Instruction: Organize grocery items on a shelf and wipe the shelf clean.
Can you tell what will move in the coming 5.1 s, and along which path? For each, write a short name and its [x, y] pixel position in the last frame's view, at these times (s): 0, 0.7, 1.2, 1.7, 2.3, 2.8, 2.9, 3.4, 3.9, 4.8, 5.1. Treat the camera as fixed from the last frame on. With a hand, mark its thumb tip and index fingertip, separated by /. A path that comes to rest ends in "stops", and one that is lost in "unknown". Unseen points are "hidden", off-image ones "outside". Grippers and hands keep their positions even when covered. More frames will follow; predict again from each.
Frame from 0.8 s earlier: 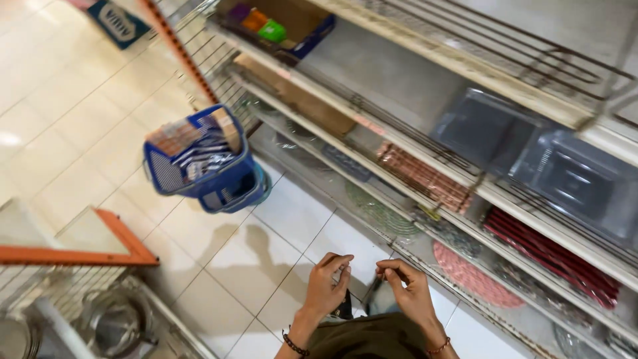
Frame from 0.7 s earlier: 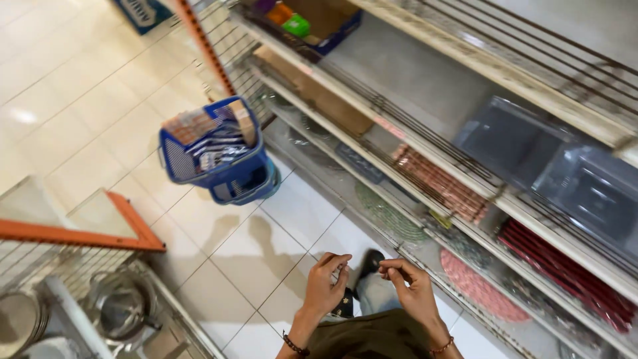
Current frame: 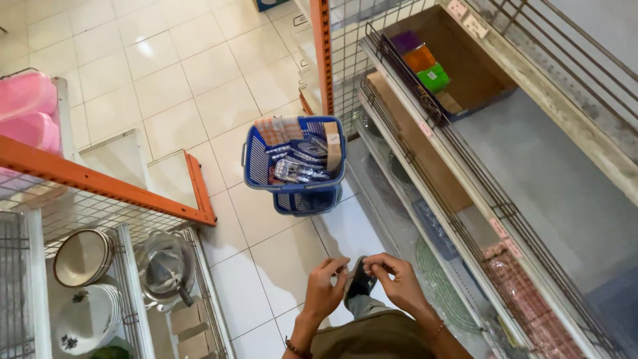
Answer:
blue and white Rajawali plastic bag pack: hidden [318, 158] [318, 158] [322, 168] [323, 147] [343, 136] [352, 142] [371, 159] [411, 203] outside outside
left hand: [346, 269]/[348, 259] [342, 163]/[344, 157] [314, 144]/[313, 146] [312, 162]/[310, 160] [309, 145]/[311, 145] [327, 128]/[327, 126] [331, 133]/[333, 129] [355, 153]/[364, 145] [394, 194]/[409, 180] outside outside
right hand: [374, 266]/[366, 264] [366, 177]/[359, 174] [344, 140]/[343, 135] [342, 148]/[344, 145] [342, 153]/[346, 154] [354, 156]/[354, 159] [357, 162]/[365, 161] [369, 177]/[381, 178] [406, 228]/[422, 227] outside outside

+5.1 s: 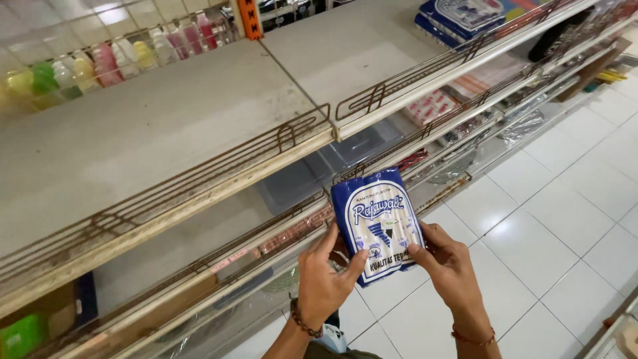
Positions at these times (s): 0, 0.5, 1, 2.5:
blue and white Rajawali plastic bag pack: [379, 225] [403, 137] [410, 51] [402, 54]
left hand: [366, 250]/[347, 214] [392, 154]/[364, 118] [416, 61]/[387, 47] [410, 63]/[388, 69]
right hand: [411, 246]/[408, 225] [434, 158]/[437, 136] [442, 69]/[446, 46] [427, 40]/[427, 49]

